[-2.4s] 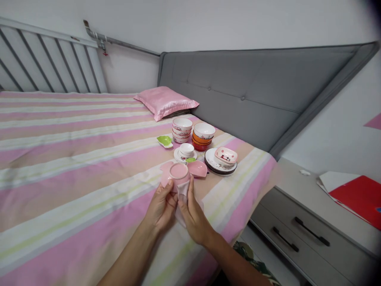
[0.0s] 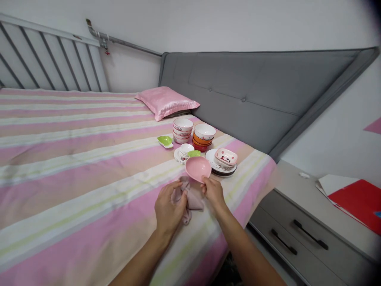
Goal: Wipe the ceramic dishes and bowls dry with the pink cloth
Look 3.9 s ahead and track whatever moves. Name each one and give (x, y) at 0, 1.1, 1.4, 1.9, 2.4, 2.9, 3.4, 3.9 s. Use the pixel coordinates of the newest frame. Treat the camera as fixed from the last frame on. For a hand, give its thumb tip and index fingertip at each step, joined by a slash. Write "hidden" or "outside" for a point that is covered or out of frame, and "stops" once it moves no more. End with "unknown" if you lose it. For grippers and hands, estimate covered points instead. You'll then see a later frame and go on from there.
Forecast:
pink cloth: (190, 199) (193, 192) (191, 203) (185, 211) (178, 217) (183, 220) stops
left hand: (188, 194)/(184, 183) (199, 211)/(200, 199) (188, 195)/(189, 189) (178, 205)/(176, 192) (169, 212)/(166, 193) unknown
right hand: (204, 175)/(202, 185) (205, 168)/(207, 179) (210, 181)/(208, 191) (194, 195)/(198, 181) (183, 202)/(180, 190) unknown

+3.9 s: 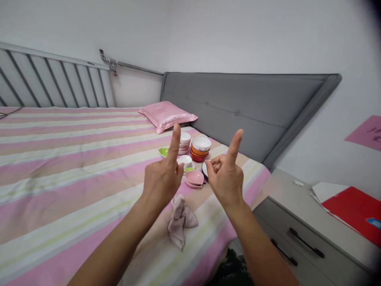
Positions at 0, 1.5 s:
left hand: (180, 162)/(175, 134) (175, 188)/(170, 161)
right hand: (211, 160)/(235, 134) (200, 186)/(221, 166)

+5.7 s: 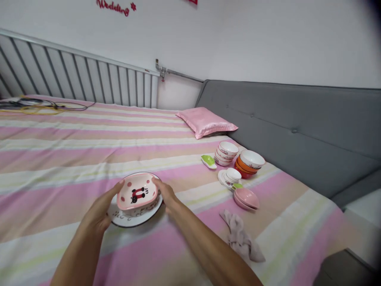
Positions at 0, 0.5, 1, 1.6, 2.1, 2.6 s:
stack of plates with pink cat dish: (137, 199) (127, 195) (117, 192) stops

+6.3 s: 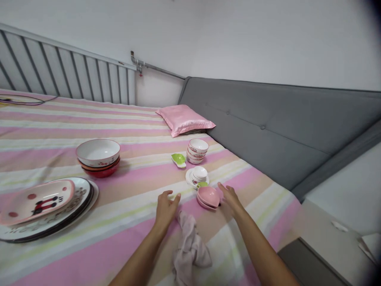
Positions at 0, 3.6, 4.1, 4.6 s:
stack of small white floral bowls: (196, 155) (142, 158) stops
small white bowl with pink rim: (198, 146) (143, 148) stops
right hand: (219, 181)/(224, 182) (144, 149)/(148, 156) (162, 150)/(166, 153) unknown

